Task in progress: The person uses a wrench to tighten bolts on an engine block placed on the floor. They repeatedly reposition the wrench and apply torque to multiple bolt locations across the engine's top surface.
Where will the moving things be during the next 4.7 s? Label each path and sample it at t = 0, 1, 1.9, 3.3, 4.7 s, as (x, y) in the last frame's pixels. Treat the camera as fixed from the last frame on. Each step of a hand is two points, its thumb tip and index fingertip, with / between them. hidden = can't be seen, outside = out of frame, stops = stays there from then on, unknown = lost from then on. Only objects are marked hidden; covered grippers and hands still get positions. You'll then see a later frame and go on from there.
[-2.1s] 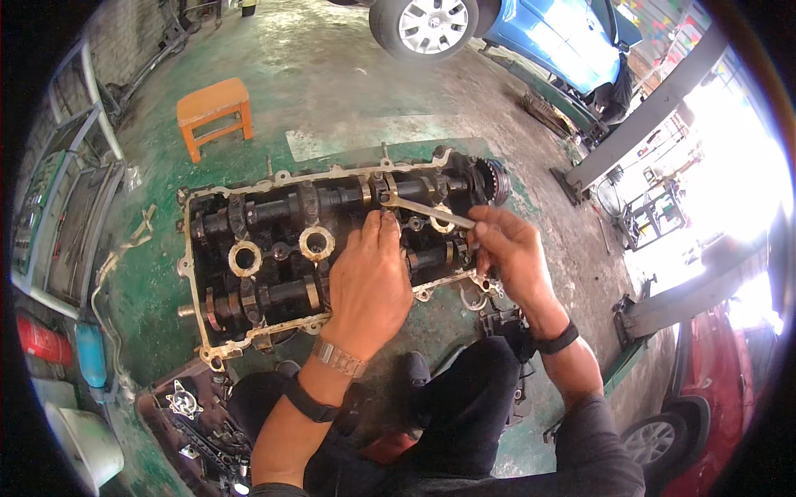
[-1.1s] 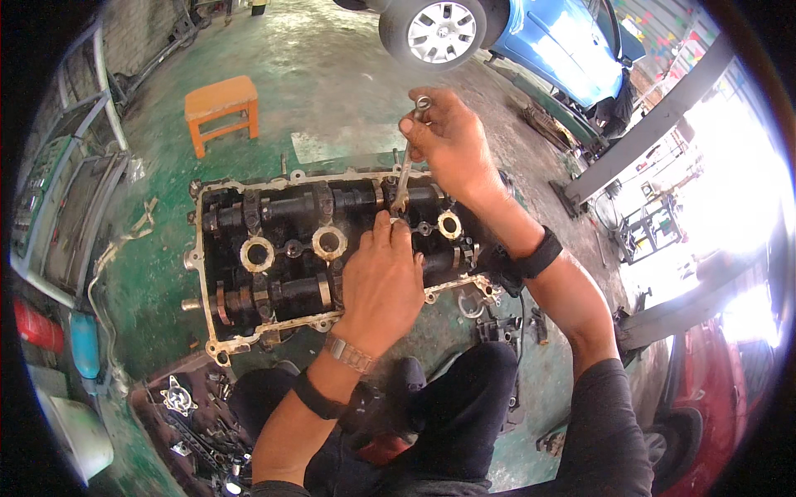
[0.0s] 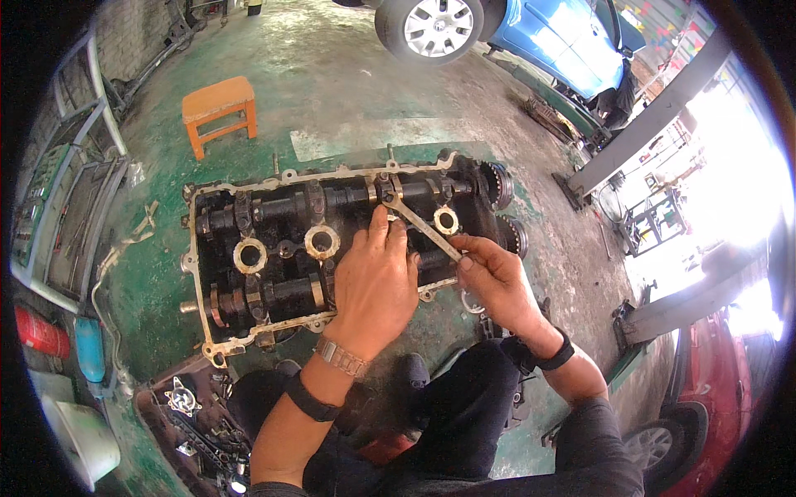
silver combination wrench: (430, 232) (435, 224) (421, 155) (454, 229) (418, 241)
right hand: (461, 261)/(450, 244) (472, 239)/(466, 225) (432, 118)/(439, 107) (482, 254)/(481, 242) (435, 293)/(429, 266)

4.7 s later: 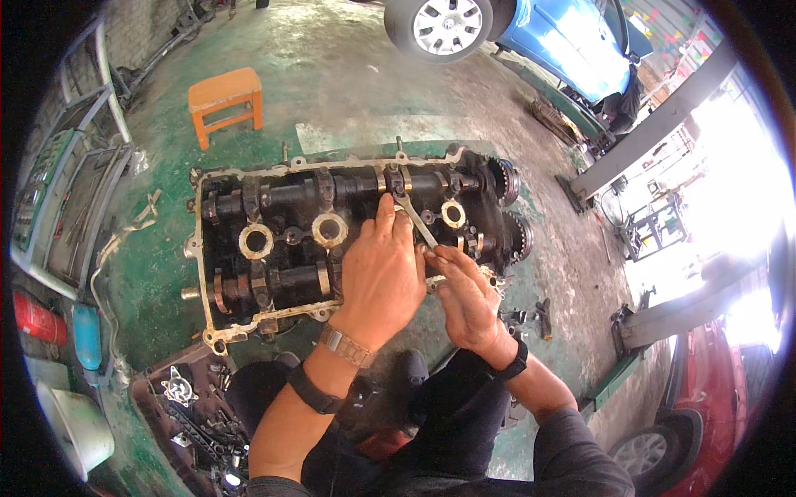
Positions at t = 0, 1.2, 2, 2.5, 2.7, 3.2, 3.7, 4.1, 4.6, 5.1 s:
silver combination wrench: (425, 232) (415, 233) (414, 233) (427, 231) (442, 216) (464, 205) (457, 199) (444, 194) (436, 204) (432, 200)
right hand: (440, 286)/(437, 258) (420, 293)/(419, 261) (420, 291)/(413, 258) (446, 274)/(440, 251) (477, 248)/(465, 231) (492, 227)/(481, 217) (491, 218)/(471, 209) (477, 209)/(459, 198) (458, 221)/(437, 209) (451, 219)/(438, 207)

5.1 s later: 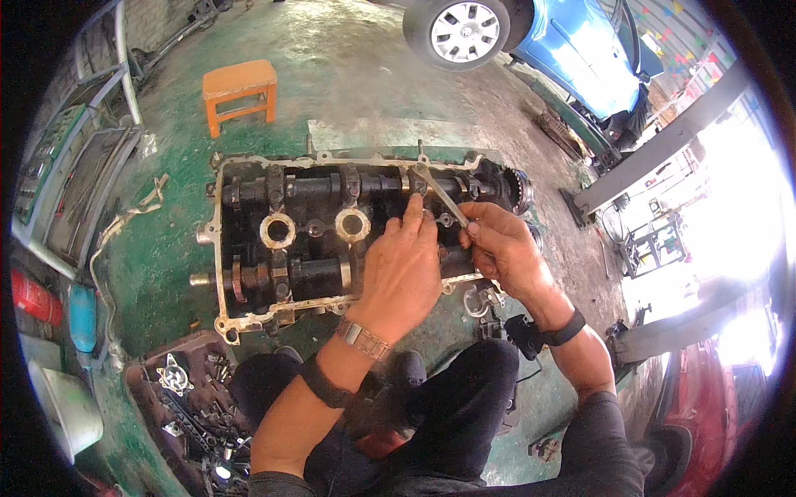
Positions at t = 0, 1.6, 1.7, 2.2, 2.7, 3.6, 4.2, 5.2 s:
silver combination wrench: (450, 204) (448, 129) (437, 127) (354, 153) (465, 188) (406, 146) (474, 182) (463, 202)
left hand: (426, 252)/(424, 217) (444, 251)/(435, 223) (446, 247)/(436, 223) (445, 252)/(438, 234) (441, 251)/(435, 221) (446, 252)/(435, 224) (438, 251)/(434, 223) (436, 254)/(431, 226)
right hand: (469, 224)/(455, 211) (458, 96)/(458, 92) (436, 88)/(440, 82) (336, 181)/(342, 155) (508, 223)/(499, 220) (398, 117)/(398, 102) (510, 171)/(506, 174) (501, 220)/(479, 218)

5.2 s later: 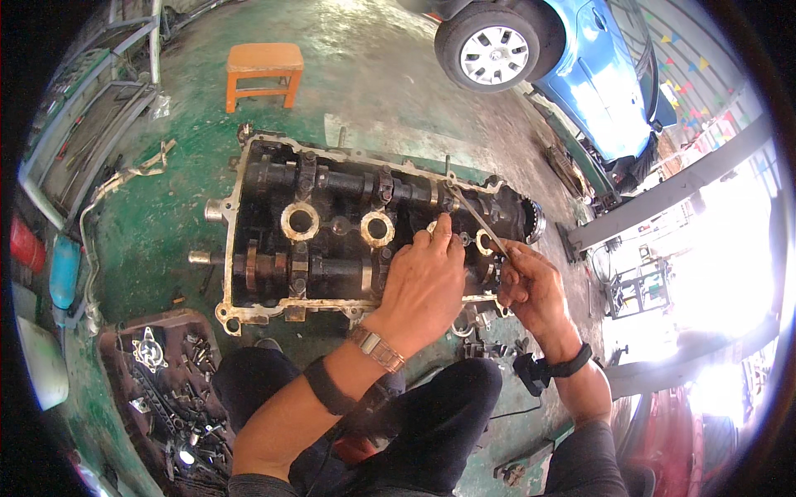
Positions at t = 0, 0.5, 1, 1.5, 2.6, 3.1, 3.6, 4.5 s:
silver combination wrench: (481, 224) (475, 226) (473, 223) (475, 219) (463, 135) (422, 199) (500, 197) (478, 184)
right hand: (515, 247)/(494, 241) (498, 252)/(478, 249) (494, 251)/(474, 250) (500, 246)/(484, 246) (458, 95)/(464, 91) (414, 205)/(417, 190) (525, 211)/(525, 201) (482, 185)/(488, 177)

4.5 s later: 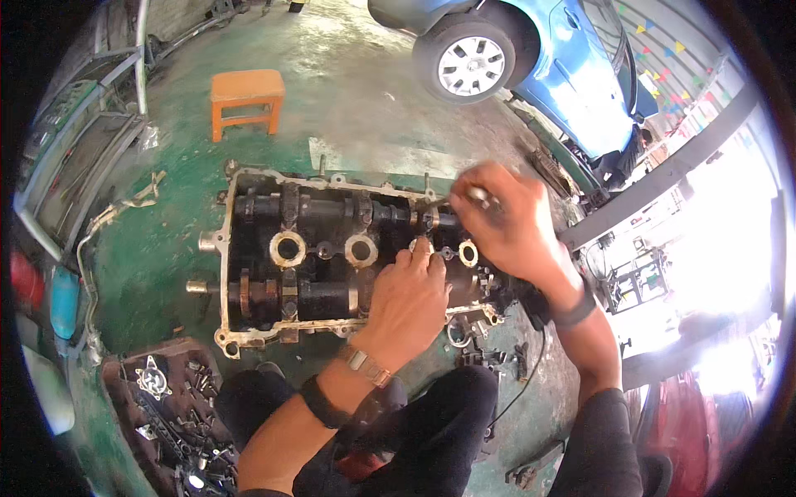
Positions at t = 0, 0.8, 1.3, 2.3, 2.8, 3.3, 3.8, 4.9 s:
silver combination wrench: (453, 200) (433, 242) (413, 245) (413, 229) (415, 228) (414, 227) (416, 204) (423, 203)
left hand: (444, 286)/(433, 261) (355, 228)/(353, 209) (355, 233)/(354, 205) (356, 230)/(362, 203) (358, 230)/(371, 203) (358, 232)/(370, 201) (362, 234)/(369, 198) (368, 231)/(371, 196)
right hand: (457, 200)/(461, 192) (470, 258)/(454, 245) (448, 265)/(432, 251) (449, 226)/(442, 221) (441, 217)/(439, 227) (434, 210)/(438, 209) (427, 163)/(439, 176) (456, 180)/(453, 184)

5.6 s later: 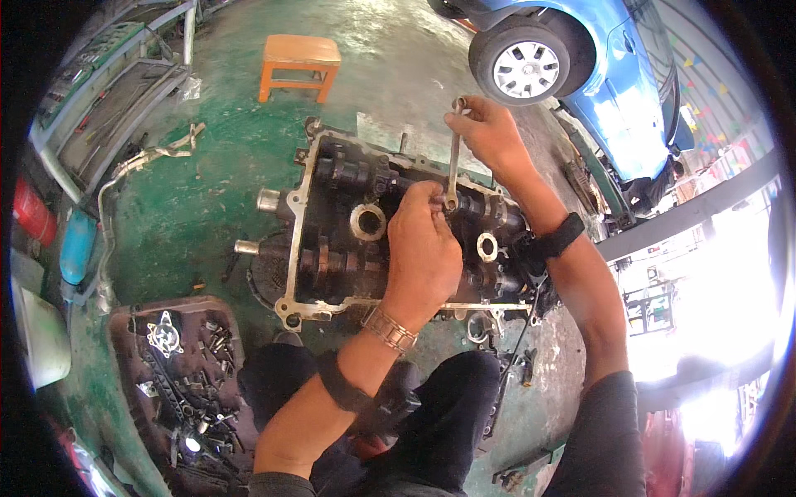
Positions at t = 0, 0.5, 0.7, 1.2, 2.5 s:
silver combination wrench: (455, 152) (377, 169) (450, 204) (498, 220) (571, 321)
right hand: (446, 115)/(455, 109) (390, 179)/(378, 135) (456, 225)/(441, 193) (528, 239)/(525, 228) (600, 324)/(595, 318)

